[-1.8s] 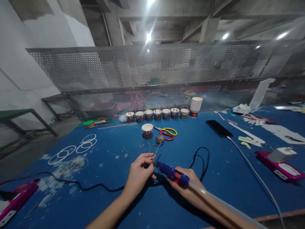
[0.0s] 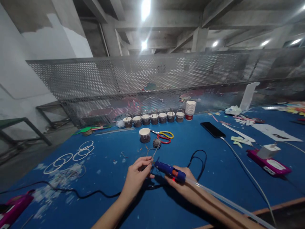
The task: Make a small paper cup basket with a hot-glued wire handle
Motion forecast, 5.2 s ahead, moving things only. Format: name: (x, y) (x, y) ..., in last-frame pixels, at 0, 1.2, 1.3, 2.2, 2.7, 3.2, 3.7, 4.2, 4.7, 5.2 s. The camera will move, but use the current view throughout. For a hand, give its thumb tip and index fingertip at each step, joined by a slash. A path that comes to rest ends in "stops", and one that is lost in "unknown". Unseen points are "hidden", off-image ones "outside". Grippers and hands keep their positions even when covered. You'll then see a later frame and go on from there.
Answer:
blue hot glue gun: (171, 171) (189, 142) (189, 145) stops
left hand: (154, 164)/(154, 166) (151, 161)/(151, 165) (151, 162)/(151, 166) (153, 167)/(153, 170) (149, 161)/(151, 166) (148, 160)/(143, 167) (151, 161)/(152, 169) (154, 163)/(152, 168) (150, 162)/(144, 168) (149, 160)/(150, 166)
right hand: (166, 177)/(174, 181) (188, 145)/(189, 147) (196, 151)/(199, 152) (153, 160)/(155, 161) (156, 159)/(159, 160) (157, 159)/(158, 160) (156, 159)/(158, 161) (157, 160)/(158, 162) stops

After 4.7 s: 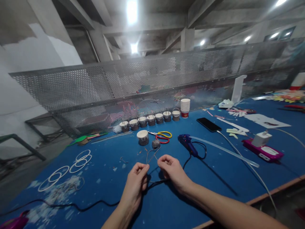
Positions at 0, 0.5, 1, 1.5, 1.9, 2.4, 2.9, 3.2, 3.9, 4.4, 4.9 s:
left hand: (150, 164)/(145, 171) (149, 163)/(151, 168) (150, 164)/(149, 171) (149, 163)/(145, 173) (151, 164)/(146, 168) (150, 163)/(148, 167) (150, 163)/(150, 167) (150, 163)/(146, 173) (150, 164)/(148, 170) (150, 164)/(146, 169) (150, 164)/(151, 170)

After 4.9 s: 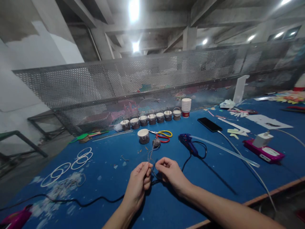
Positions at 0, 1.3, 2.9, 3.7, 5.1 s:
blue hot glue gun: (187, 142) (187, 142) (187, 137) (173, 160) (173, 161)
thin twine-wrapped wire: (154, 162) (156, 156) (157, 153) stops
right hand: (155, 165)/(157, 168) (159, 153)/(160, 156) (185, 141)/(183, 140) (171, 167)/(175, 171) (173, 168)/(177, 172)

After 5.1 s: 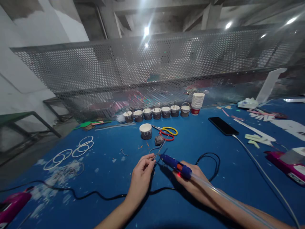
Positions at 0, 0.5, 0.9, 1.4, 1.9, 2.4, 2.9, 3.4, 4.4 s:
blue hot glue gun: (176, 165) (176, 166) (177, 165) (177, 166) (174, 165) (170, 167) (189, 148) (191, 140) (194, 151)
thin twine-wrapped wire: (159, 151) (159, 151) (158, 150) (159, 150) (155, 147) (154, 148) (155, 149) (153, 148) (160, 159)
left hand: (154, 161)/(154, 169) (153, 161)/(155, 169) (153, 161)/(154, 170) (152, 160)/(154, 168) (150, 158)/(152, 166) (150, 158)/(152, 166) (151, 159)/(153, 167) (148, 158)/(150, 165) (155, 170)/(156, 171)
right hand: (175, 173)/(179, 179) (175, 173)/(179, 179) (175, 171)/(179, 177) (175, 172)/(180, 178) (173, 171)/(177, 180) (169, 172)/(174, 182) (181, 153)/(177, 157) (188, 145)/(187, 143) (157, 164)/(157, 163)

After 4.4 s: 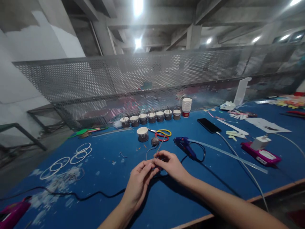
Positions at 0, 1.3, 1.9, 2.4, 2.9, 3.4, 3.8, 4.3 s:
thin twine-wrapped wire: (157, 155) (152, 158) (152, 159) (152, 160) (151, 160) (151, 160) (151, 161) (155, 155)
left hand: (153, 163)/(155, 165) (147, 159)/(145, 167) (147, 159)/(144, 168) (149, 159)/(144, 167) (149, 160)/(146, 165) (148, 159)/(148, 167) (147, 159)/(149, 166) (151, 161)/(153, 166)
right hand: (154, 159)/(154, 159) (154, 162)/(154, 165) (153, 164)/(153, 166) (153, 165)/(153, 167) (153, 165)/(152, 167) (152, 166)/(152, 168) (153, 166)/(153, 169) (159, 155)/(157, 156)

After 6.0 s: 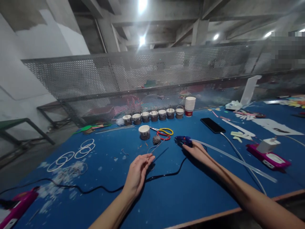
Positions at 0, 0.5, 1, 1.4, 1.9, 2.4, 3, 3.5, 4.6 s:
blue hot glue gun: hidden (168, 158) (165, 161) (165, 162) (165, 162) (166, 163) (165, 163) (165, 163) (183, 141)

